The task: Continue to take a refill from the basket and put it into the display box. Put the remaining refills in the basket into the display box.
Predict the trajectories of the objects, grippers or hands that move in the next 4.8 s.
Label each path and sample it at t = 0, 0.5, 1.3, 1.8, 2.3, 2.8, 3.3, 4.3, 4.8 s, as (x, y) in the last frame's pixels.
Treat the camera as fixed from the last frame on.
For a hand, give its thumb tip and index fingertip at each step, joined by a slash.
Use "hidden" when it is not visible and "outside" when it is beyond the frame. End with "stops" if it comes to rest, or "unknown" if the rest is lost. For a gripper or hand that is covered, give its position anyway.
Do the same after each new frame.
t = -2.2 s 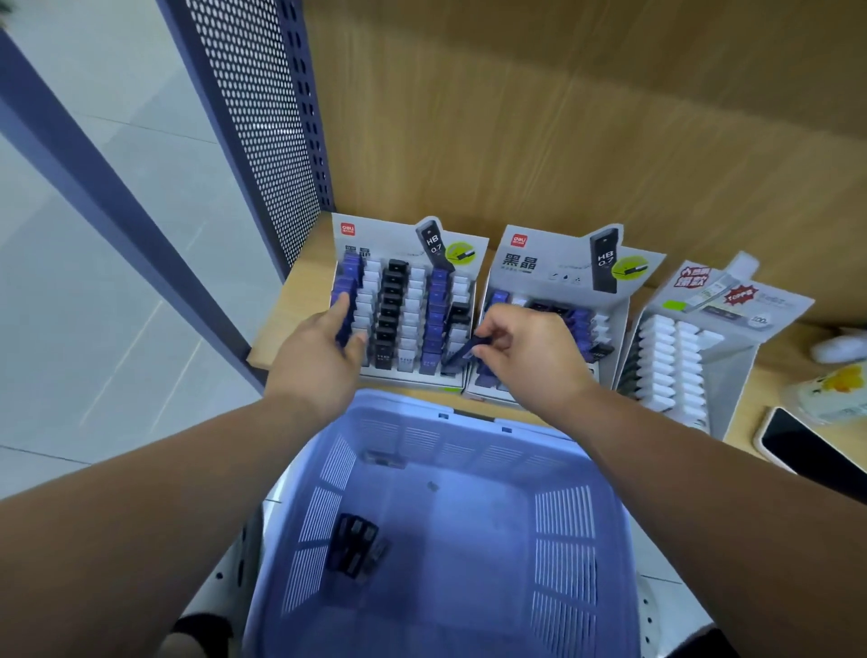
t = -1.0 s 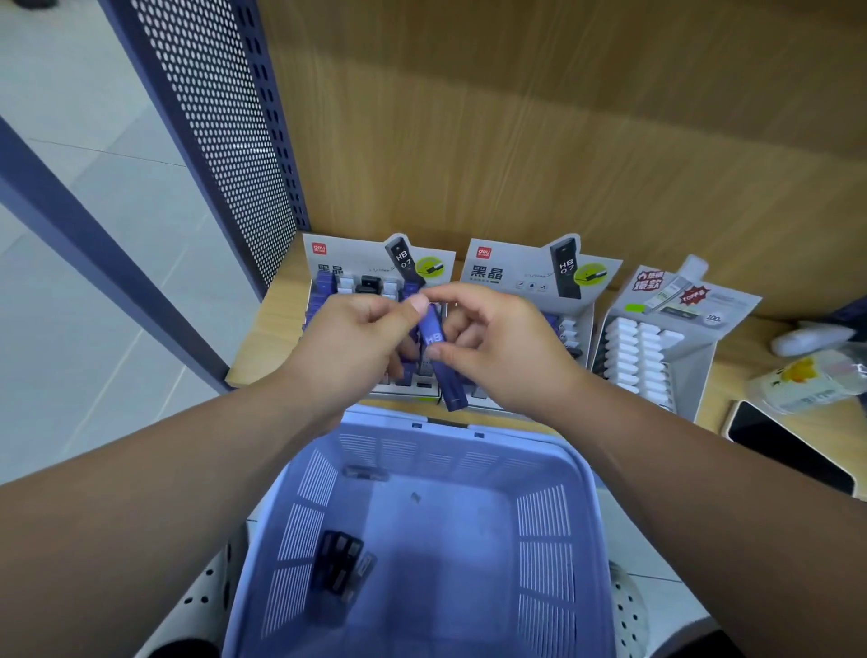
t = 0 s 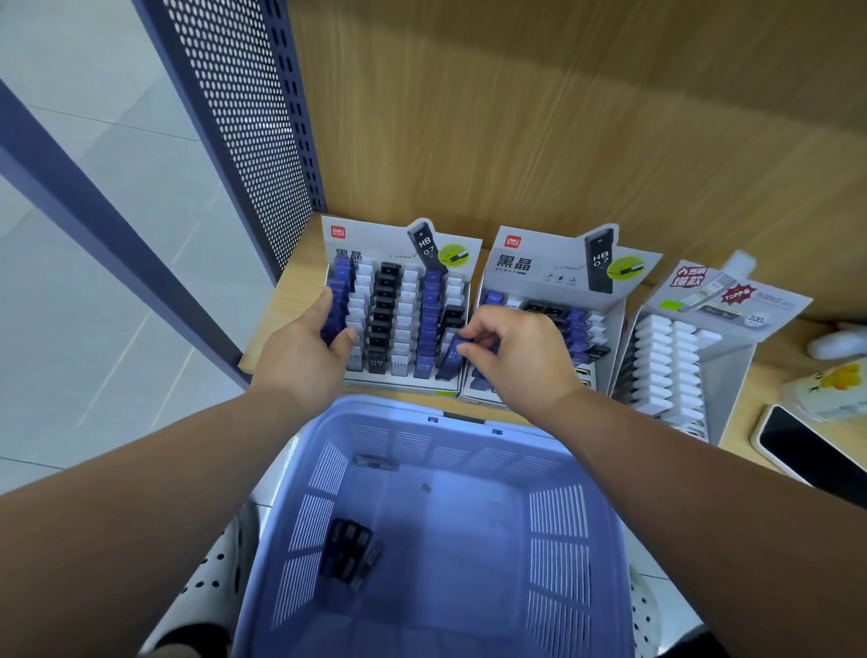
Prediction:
black pencil lead refill case: (355, 552) (355, 552) (355, 552) (355, 552) (355, 552) hidden hidden (373, 487) (375, 483)
black pencil lead refill case: (336, 545) (336, 545) (336, 545) (336, 545) (336, 545) (331, 541) (331, 539) (369, 490) (372, 486)
left hand: (349, 322)/(326, 282) (349, 324)/(324, 282) (351, 326)/(326, 284) (276, 463)/(277, 431) (271, 536)/(282, 497) (273, 537)/(284, 498) stops
right hand: (463, 346)/(463, 341) (460, 350)/(461, 347) (463, 368)/(454, 358) (446, 503)/(450, 491) (372, 558)/(377, 562) (335, 535)/(342, 548) (325, 541)/(335, 551) (365, 497)/(369, 476) (365, 495)/(374, 478)

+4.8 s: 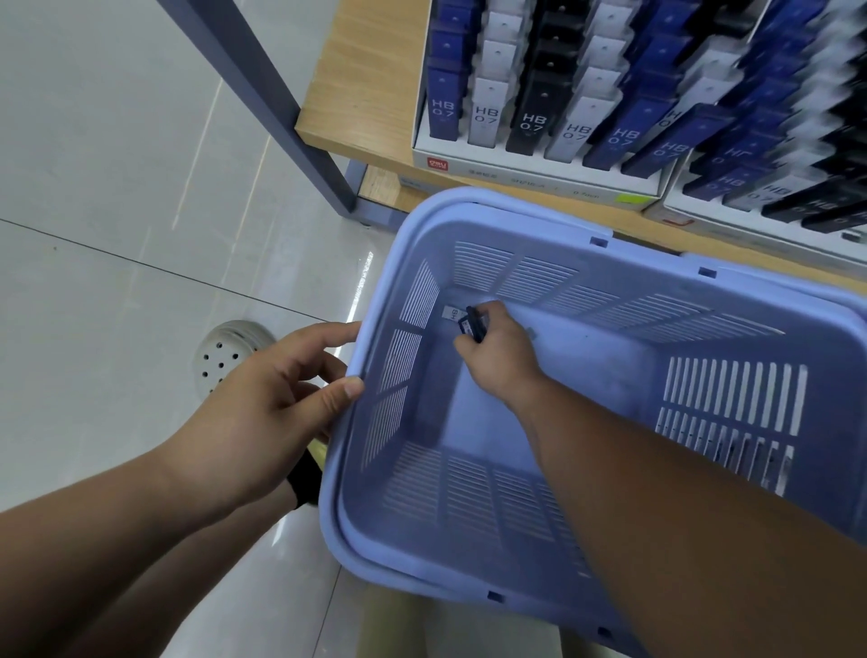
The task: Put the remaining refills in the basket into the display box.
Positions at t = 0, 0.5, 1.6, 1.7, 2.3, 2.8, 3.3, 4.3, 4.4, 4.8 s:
black pencil lead refill case: (475, 323) (467, 317) (565, 379) (618, 413) hidden hidden hidden outside outside outside
black pencil lead refill case: (471, 326) (468, 320) (565, 407) (624, 458) hidden hidden outside outside outside outside
clear pencil lead refill case: (458, 315) (453, 320) (524, 388) (584, 454) hidden hidden hidden hidden hidden hidden
blue pencil lead refill case: hidden hidden (520, 364) (545, 387) hidden outside outside outside outside outside
left hand: (360, 384)/(382, 333) (359, 384)/(382, 336) (415, 311)/(394, 290) (508, 333)/(523, 344) unknown
right hand: (462, 334)/(471, 316) (467, 331)/(477, 305) (499, 355)/(537, 384) (523, 376)/(564, 422) unknown

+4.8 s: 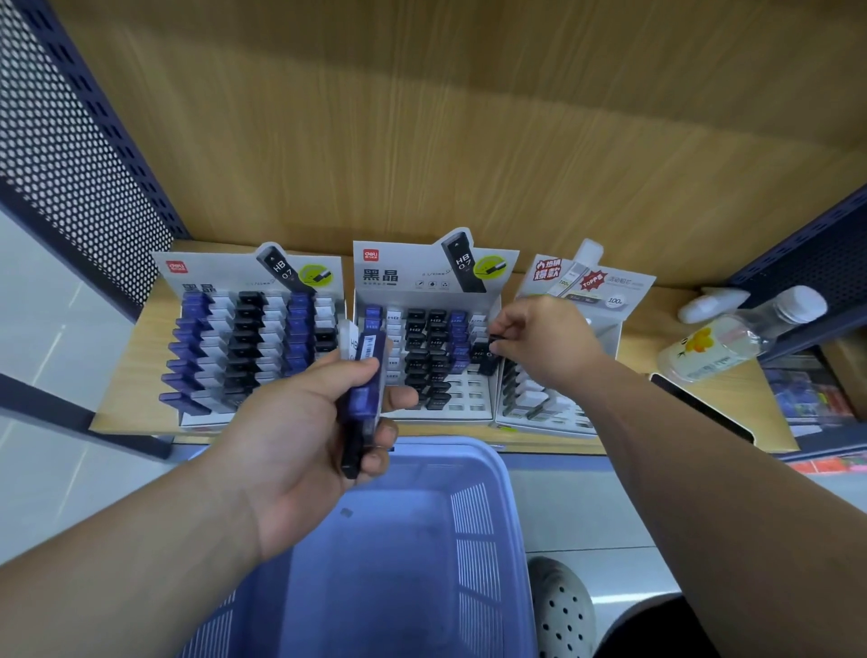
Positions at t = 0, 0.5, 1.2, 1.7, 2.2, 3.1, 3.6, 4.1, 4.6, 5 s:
black pencil lead refill case: (354, 444) (350, 443) (387, 451) (411, 405) (418, 387) (515, 337) (486, 337) (417, 347) (507, 346) (485, 361)
clear pencil lead refill case: (347, 345) (344, 344) (393, 350) (342, 329) (336, 330) (359, 342) (344, 345) (335, 330) (348, 346) (336, 353)
blue pencil lead refill case: (366, 374) (363, 374) (409, 384) (384, 341) (386, 337) (380, 378) (361, 382) (366, 363) (367, 382) (353, 389)
clear pencil lead refill case: (377, 395) (373, 394) (422, 400) (411, 364) (421, 356) (398, 398) (377, 401) (384, 394) (371, 416) (359, 421)
left hand: (380, 363)/(395, 349) (379, 363)/(393, 358) (428, 375)/(432, 362) (398, 324)/(412, 319) (401, 324)/(420, 321) (395, 367)/(405, 363) (375, 370)/(387, 366) (379, 351)/(395, 337) (379, 369)/(397, 360) (367, 376)/(384, 367)
right hand: (495, 349)/(492, 338) (490, 352)/(485, 346) (431, 328)/(424, 336) (411, 452)/(434, 410) (419, 413)/(438, 411) (529, 343)/(528, 321) (506, 352)/(511, 345) (433, 373)/(437, 331) (501, 330)/(512, 330) (490, 360)/(491, 352)

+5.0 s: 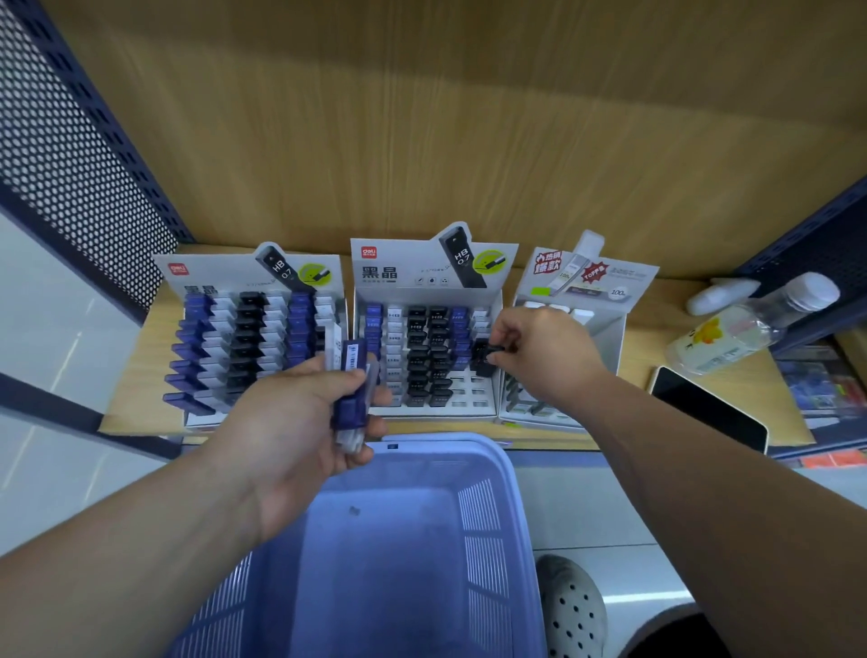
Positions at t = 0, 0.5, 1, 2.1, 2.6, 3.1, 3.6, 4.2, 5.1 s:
clear pencil lead refill case: (333, 350) (335, 353) (354, 359) (496, 364) (491, 348) (492, 356) (496, 378) (484, 381) hidden
blue pencil lead refill case: (351, 385) (352, 391) (367, 396) (401, 416) (375, 407) (378, 405) (373, 404) (366, 403) (409, 403)
clear pencil lead refill case: (358, 418) (361, 417) (371, 421) (390, 441) (373, 428) (375, 428) (367, 428) (361, 428) (379, 442)
left hand: (364, 372)/(382, 364) (366, 375)/(384, 368) (381, 387)/(396, 377) (411, 405)/(425, 381) (387, 393)/(402, 372) (388, 391)/(403, 373) (383, 389)/(399, 372) (376, 389)/(388, 371) (421, 382)/(422, 392)
right hand: (491, 356)/(493, 347) (486, 362)/(488, 351) (488, 357)/(482, 361) (506, 386)/(477, 346) (491, 346)/(483, 347) (506, 343)/(506, 341) (502, 363)/(497, 358) (498, 380)/(488, 376) (433, 404)/(413, 371)

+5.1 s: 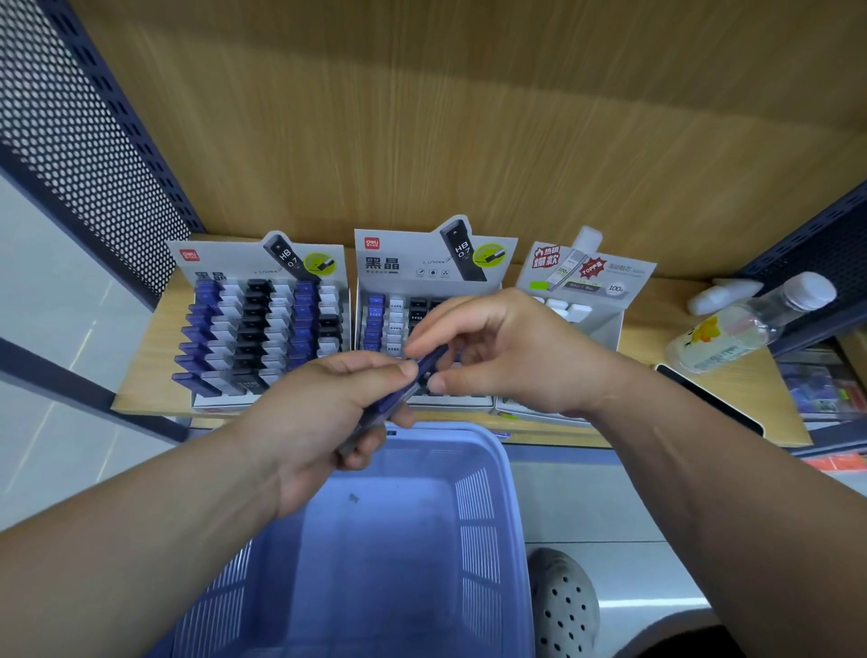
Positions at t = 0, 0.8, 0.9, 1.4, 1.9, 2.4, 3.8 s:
blue pencil lead refill case: (404, 384) (480, 353) (465, 347) (461, 350) (460, 357) hidden (460, 362)
clear pencil lead refill case: (375, 421) (352, 402) (345, 399) (340, 393) (348, 394) (381, 377) (487, 381)
left hand: (417, 365)/(418, 375) (366, 384)/(381, 365) (363, 384)/(373, 363) (357, 380)/(368, 356) (351, 385)/(366, 360) (389, 366)/(406, 373) (415, 357)/(402, 309)
right hand: (427, 385)/(409, 353) (471, 330)/(472, 327) (468, 329)/(469, 324) (466, 339)/(463, 335) (466, 342)/(465, 341) (420, 342)/(420, 338) (499, 374)/(491, 370)

